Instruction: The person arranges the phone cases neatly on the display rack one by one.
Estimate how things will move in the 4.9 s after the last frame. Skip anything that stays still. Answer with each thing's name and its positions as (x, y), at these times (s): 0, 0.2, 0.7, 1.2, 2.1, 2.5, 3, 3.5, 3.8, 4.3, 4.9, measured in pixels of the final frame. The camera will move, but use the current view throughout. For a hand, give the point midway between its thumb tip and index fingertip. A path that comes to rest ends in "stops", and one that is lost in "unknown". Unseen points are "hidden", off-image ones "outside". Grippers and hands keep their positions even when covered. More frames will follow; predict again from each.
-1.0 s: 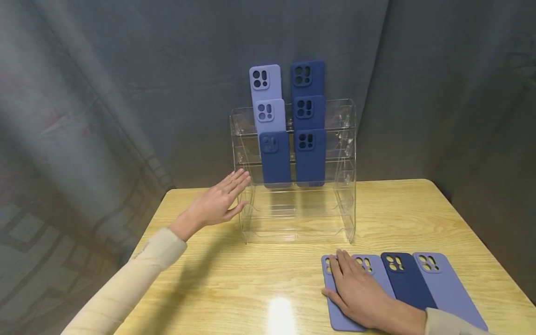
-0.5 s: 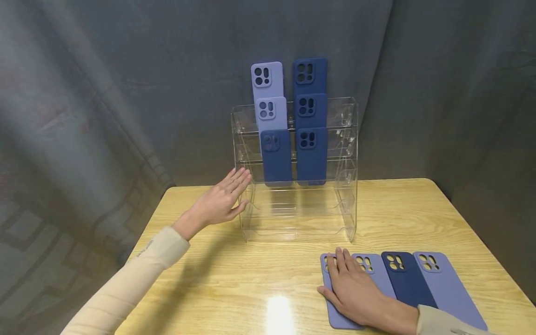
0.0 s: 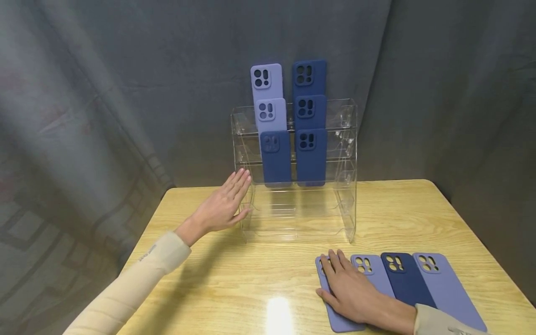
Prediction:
lavender phone case: (339, 294) (339, 294) (339, 295) (331, 283) (298, 189) (279, 183) (273, 188) stops
right hand: (322, 277) (321, 276) (321, 268) (311, 254) (287, 170) (266, 163) (259, 167) (265, 168) (267, 170) (306, 188) (341, 239)

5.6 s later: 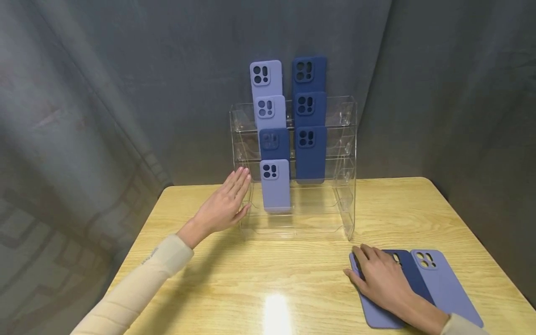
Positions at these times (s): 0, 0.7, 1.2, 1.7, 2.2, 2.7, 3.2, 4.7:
lavender phone case: (375, 288) (372, 298) (366, 273) (349, 216) (330, 178) (315, 176) (312, 184) (311, 184)
right hand: (354, 263) (349, 273) (348, 243) (341, 190) (324, 156) (307, 155) (303, 164) (349, 213)

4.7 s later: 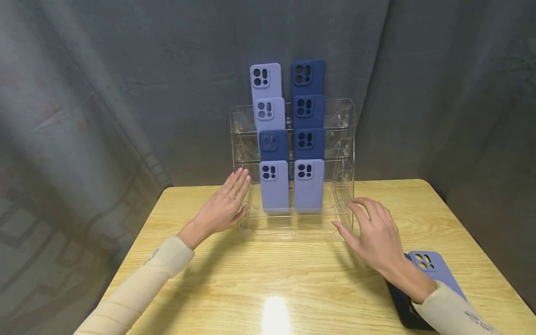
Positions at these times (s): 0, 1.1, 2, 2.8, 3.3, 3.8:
navy blue phone case: (409, 290) (409, 290) (399, 292) (346, 240) (311, 212) (285, 205)
right hand: (346, 214) (385, 264) (374, 265) (334, 215) (301, 189) (274, 187)

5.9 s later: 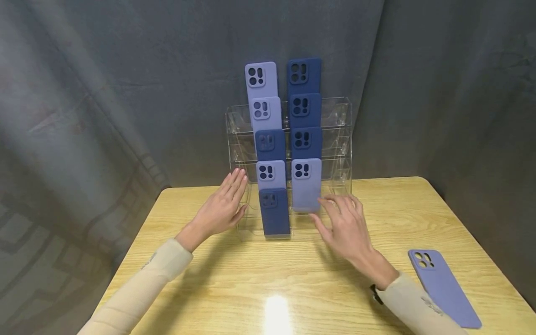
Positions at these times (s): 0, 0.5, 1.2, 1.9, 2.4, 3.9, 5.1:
lavender phone case: (444, 288) (444, 288) (444, 288) (434, 279) (402, 243) (306, 209) (306, 211)
right hand: (319, 209) (391, 240) (414, 254) (416, 249) (389, 211) (297, 188) (297, 193)

